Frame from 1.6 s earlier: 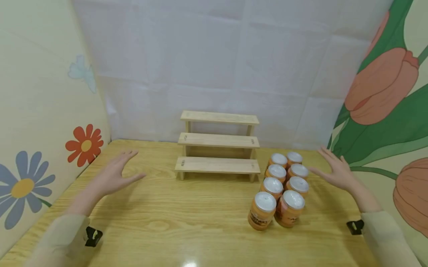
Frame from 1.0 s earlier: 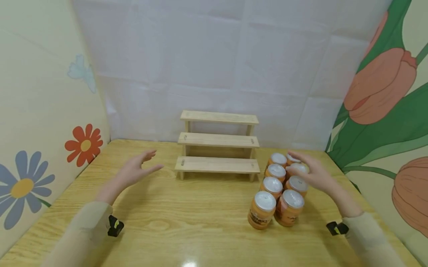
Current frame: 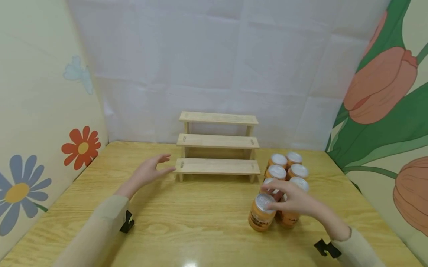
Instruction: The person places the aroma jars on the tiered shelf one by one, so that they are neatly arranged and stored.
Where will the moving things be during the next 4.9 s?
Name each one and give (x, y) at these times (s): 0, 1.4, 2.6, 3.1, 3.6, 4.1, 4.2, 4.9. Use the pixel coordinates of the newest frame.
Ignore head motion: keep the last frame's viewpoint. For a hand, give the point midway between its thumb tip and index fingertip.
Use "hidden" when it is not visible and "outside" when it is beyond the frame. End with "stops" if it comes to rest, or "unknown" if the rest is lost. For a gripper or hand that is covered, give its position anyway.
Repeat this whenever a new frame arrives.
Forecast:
orange aroma jar with white lid: (262, 212) (255, 212) (247, 210) (248, 205) (252, 176) (247, 145) (245, 139) (231, 119)
right hand: (248, 196) (241, 201) (231, 201) (233, 191) (237, 162) (234, 131) (232, 124) (218, 105)

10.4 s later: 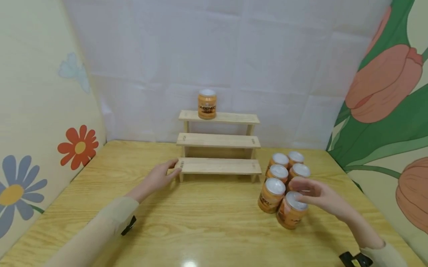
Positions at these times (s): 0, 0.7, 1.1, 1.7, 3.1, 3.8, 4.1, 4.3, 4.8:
orange aroma jar with white lid: (292, 210) (293, 212) (292, 213) (289, 213) (279, 151) (260, 127) (255, 118) (251, 112) (242, 107)
right hand: (278, 188) (278, 197) (279, 201) (277, 203) (267, 140) (248, 115) (243, 106) (239, 102) (229, 97)

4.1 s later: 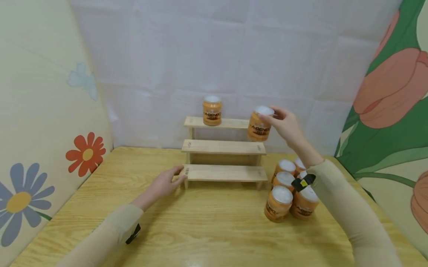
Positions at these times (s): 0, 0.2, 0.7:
orange aroma jar with white lid: (260, 124) (257, 118) (247, 113)
right hand: (248, 112) (244, 107) (234, 103)

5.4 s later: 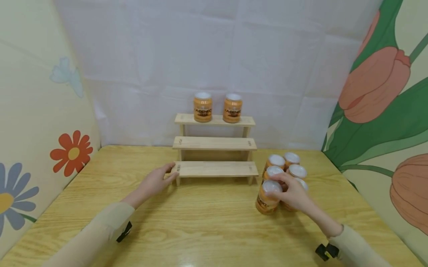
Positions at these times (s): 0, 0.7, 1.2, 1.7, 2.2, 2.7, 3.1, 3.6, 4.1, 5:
orange aroma jar with white lid: (268, 197) (267, 199) (265, 199) (263, 200) (256, 179) (239, 158) (226, 142) (211, 136) (203, 135) (200, 132)
right hand: (253, 184) (254, 187) (252, 190) (250, 188) (243, 169) (226, 146) (212, 132) (198, 125) (189, 124) (189, 121)

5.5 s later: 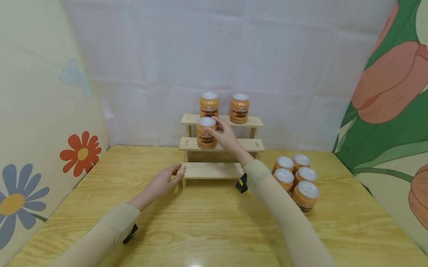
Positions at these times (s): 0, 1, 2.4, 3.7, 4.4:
right hand: (195, 122) (199, 128) (257, 165) (290, 185) (289, 189)

